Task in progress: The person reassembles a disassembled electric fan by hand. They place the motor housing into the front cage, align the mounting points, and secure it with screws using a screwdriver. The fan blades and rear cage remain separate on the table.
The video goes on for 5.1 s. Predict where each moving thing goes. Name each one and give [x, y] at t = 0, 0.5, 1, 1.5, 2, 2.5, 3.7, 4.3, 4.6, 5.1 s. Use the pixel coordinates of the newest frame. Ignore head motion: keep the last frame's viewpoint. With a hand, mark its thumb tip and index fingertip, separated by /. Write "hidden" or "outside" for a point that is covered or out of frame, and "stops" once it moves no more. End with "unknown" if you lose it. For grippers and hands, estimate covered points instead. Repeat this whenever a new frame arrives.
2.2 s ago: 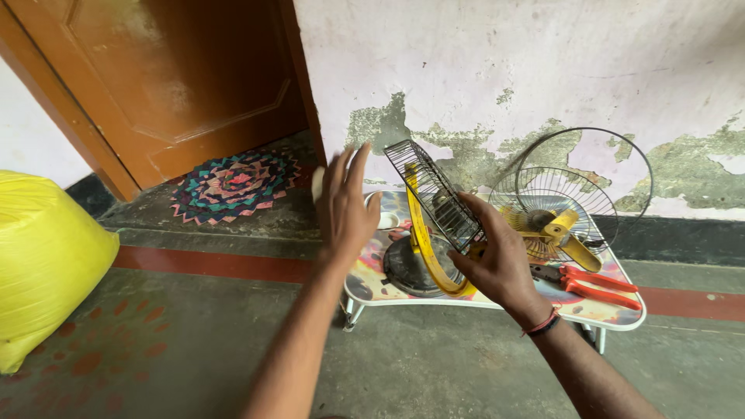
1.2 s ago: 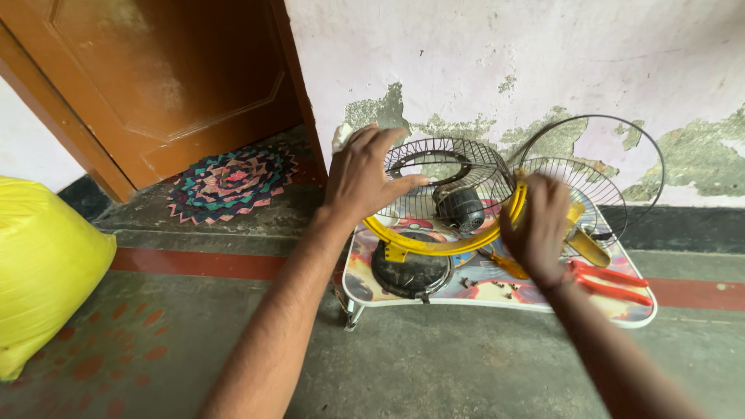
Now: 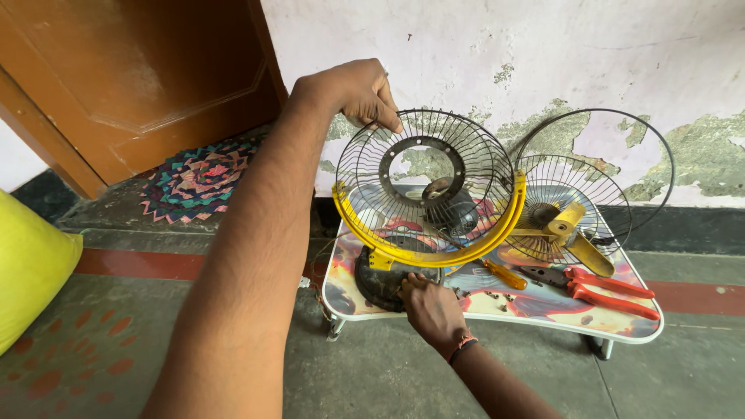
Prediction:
wire fan cage on yellow stand with black base: [421, 207] [422, 211] [418, 213] [393, 216] [393, 218] [398, 224] [394, 222] [409, 219] stops
left hand: [394, 132]/[392, 122] [403, 122]/[393, 124] [392, 117]/[368, 140] [354, 121]/[329, 153] [350, 117]/[349, 138] [350, 138]/[356, 164] [350, 278]/[337, 258] stops
right hand: [406, 295]/[410, 294] [403, 297]/[407, 293] [408, 297]/[413, 296] [419, 277]/[415, 247] [380, 299]/[399, 252] [381, 295]/[401, 248] [428, 288]/[414, 267] [384, 263]/[384, 265] [390, 266]/[388, 269] [375, 268]/[379, 273]

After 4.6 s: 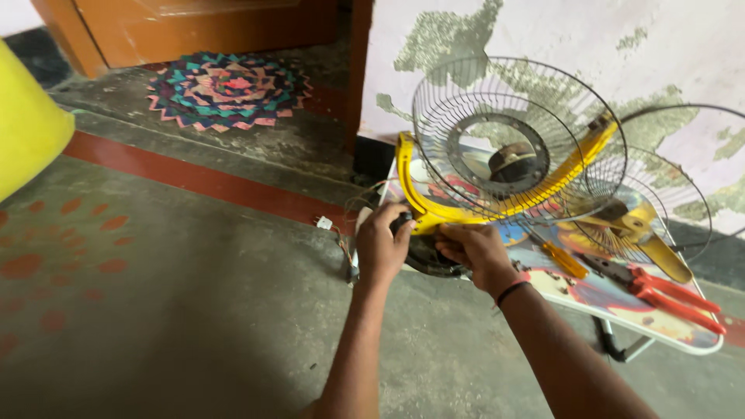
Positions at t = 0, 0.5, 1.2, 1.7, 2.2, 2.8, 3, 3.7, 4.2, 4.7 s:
wire fan cage on yellow stand with black base: [495, 180] [497, 181] [499, 179] [497, 179] [515, 175] [514, 171] [505, 166] [498, 156] [500, 154] [483, 145]
left hand: [413, 223]/[405, 209] [413, 225]/[406, 209] [413, 220]/[404, 209] [406, 215]/[404, 206] [433, 203]/[419, 187] [428, 203]/[412, 188] [426, 204]/[413, 188] [425, 205]/[408, 187] [434, 216]/[414, 192] [430, 210]/[407, 194]
right hand: [449, 227]/[443, 230] [440, 225]/[439, 231] [434, 229]/[440, 231] [427, 228]/[438, 229] [554, 229]/[551, 208] [546, 251]/[518, 230] [517, 246]/[497, 224] [466, 215]/[470, 188] [473, 273]/[486, 240] [464, 250]/[468, 223]

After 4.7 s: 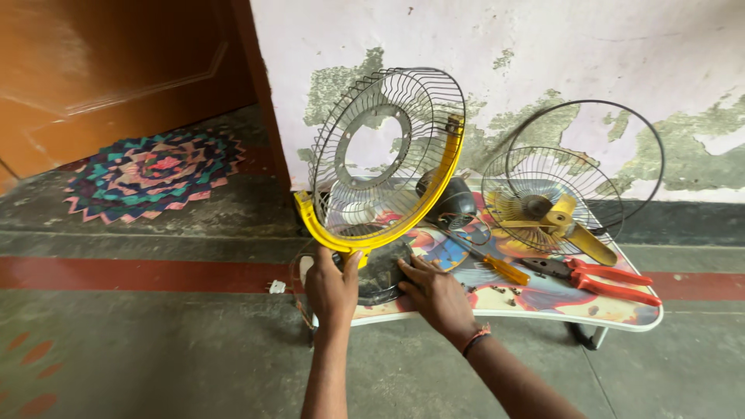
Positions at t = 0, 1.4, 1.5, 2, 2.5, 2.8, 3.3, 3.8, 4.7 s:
black fan motor with wires: [447, 200] [440, 187] [439, 186] [459, 173] [521, 180] [537, 204] [463, 242] [406, 270] [378, 262]
left hand: [360, 253]/[335, 242] [402, 283]/[393, 263] [404, 282]/[397, 263] [414, 284]/[407, 267] [404, 297]/[402, 269] [389, 297]/[382, 274] [436, 277]/[397, 244] [384, 273]/[399, 246] [340, 263]/[370, 244]
right hand: [403, 285]/[401, 256] [431, 218]/[451, 171] [429, 214]/[452, 173] [452, 199]/[472, 156] [501, 192]/[536, 157] [532, 208]/[550, 187] [457, 282]/[474, 204] [409, 303]/[421, 201] [511, 264]/[514, 259]

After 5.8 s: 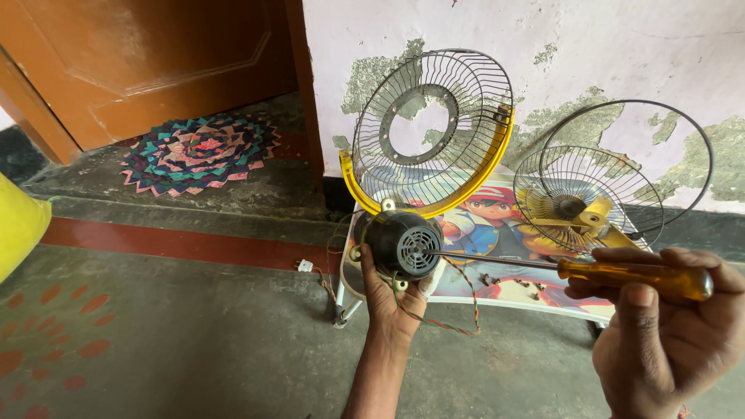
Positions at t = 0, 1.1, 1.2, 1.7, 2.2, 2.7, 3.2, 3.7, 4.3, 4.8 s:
black fan motor with wires: [402, 243] [403, 244] [403, 243] [391, 241] [391, 240] [397, 243] [413, 247] [450, 253] [472, 270] [464, 267]
yellow-handled screwdriver: [576, 269] [551, 287] [551, 287] [544, 289] [632, 247] [537, 241] [524, 250] stops
left hand: [362, 246]/[394, 231] [366, 247]/[393, 231] [366, 246]/[393, 231] [356, 248]/[387, 229] [353, 245]/[378, 229] [359, 246]/[387, 231] [385, 247]/[384, 230] [477, 291]/[394, 206] [469, 293]/[446, 228] [465, 294]/[444, 229]
right hand: [642, 288]/[670, 265] [584, 302]/[640, 315] [586, 298]/[640, 311] [583, 302]/[631, 313] [680, 264]/[710, 255] [543, 251]/[548, 248] [510, 252]/[515, 232] [447, 304]/[461, 237] [459, 290]/[470, 245] [450, 286]/[460, 229]

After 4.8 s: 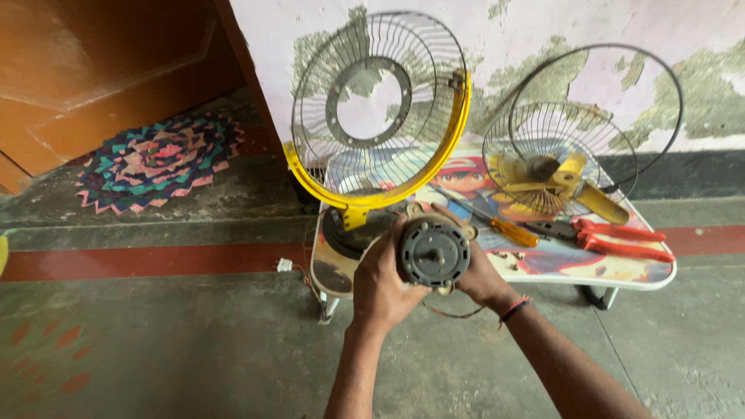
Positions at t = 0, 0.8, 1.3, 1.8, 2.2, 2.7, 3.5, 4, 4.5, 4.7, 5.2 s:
black fan motor with wires: [433, 250] [436, 249] [433, 249] [432, 250] [432, 251] [431, 253] [431, 254] [444, 235] [446, 232] [437, 235] [416, 233]
left hand: [435, 279]/[406, 215] [445, 270]/[448, 249] [454, 273]/[425, 261] [443, 265]/[430, 256] [445, 268]/[433, 258] [415, 244]/[419, 226] [420, 239]/[416, 228] [408, 252]/[402, 243] [414, 262]/[396, 214] [450, 276]/[406, 211] [442, 259]/[387, 214]
right hand: [422, 272]/[427, 210] [425, 265]/[430, 210] [424, 270]/[429, 213] [425, 269]/[435, 210] [425, 265]/[435, 210] [423, 270]/[437, 210] [422, 270]/[435, 212] [437, 250]/[439, 218] [436, 250]/[438, 220] [427, 263]/[440, 208] [425, 273]/[435, 216]

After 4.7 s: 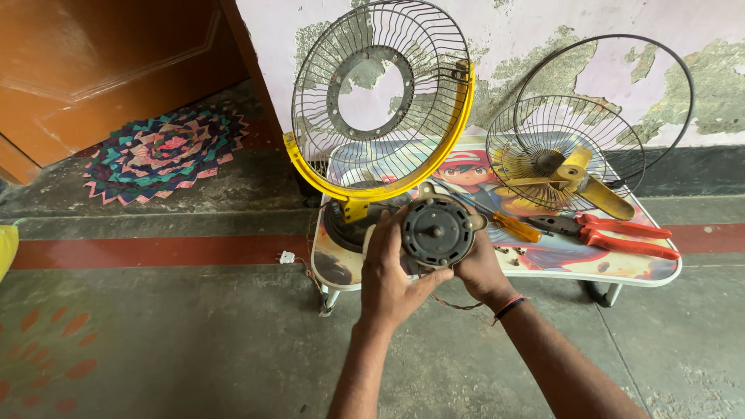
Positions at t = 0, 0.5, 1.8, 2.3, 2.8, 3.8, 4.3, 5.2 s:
black fan motor with wires: [438, 232] [417, 229] [396, 231] [433, 227] [423, 218] [437, 237] [433, 240] [449, 233]
left hand: [450, 273]/[406, 207] [442, 256]/[388, 211] [354, 239]/[372, 220] [380, 226]/[400, 229] [398, 233]/[406, 221] [435, 247]/[407, 212] [428, 247]/[411, 217] [431, 241]/[423, 215]
right hand: [429, 260]/[442, 204] [426, 270]/[437, 212] [380, 275]/[431, 205] [471, 223]/[441, 221] [465, 220]/[416, 246] [483, 232]/[434, 239] [463, 250]/[438, 228] [435, 277]/[476, 228]

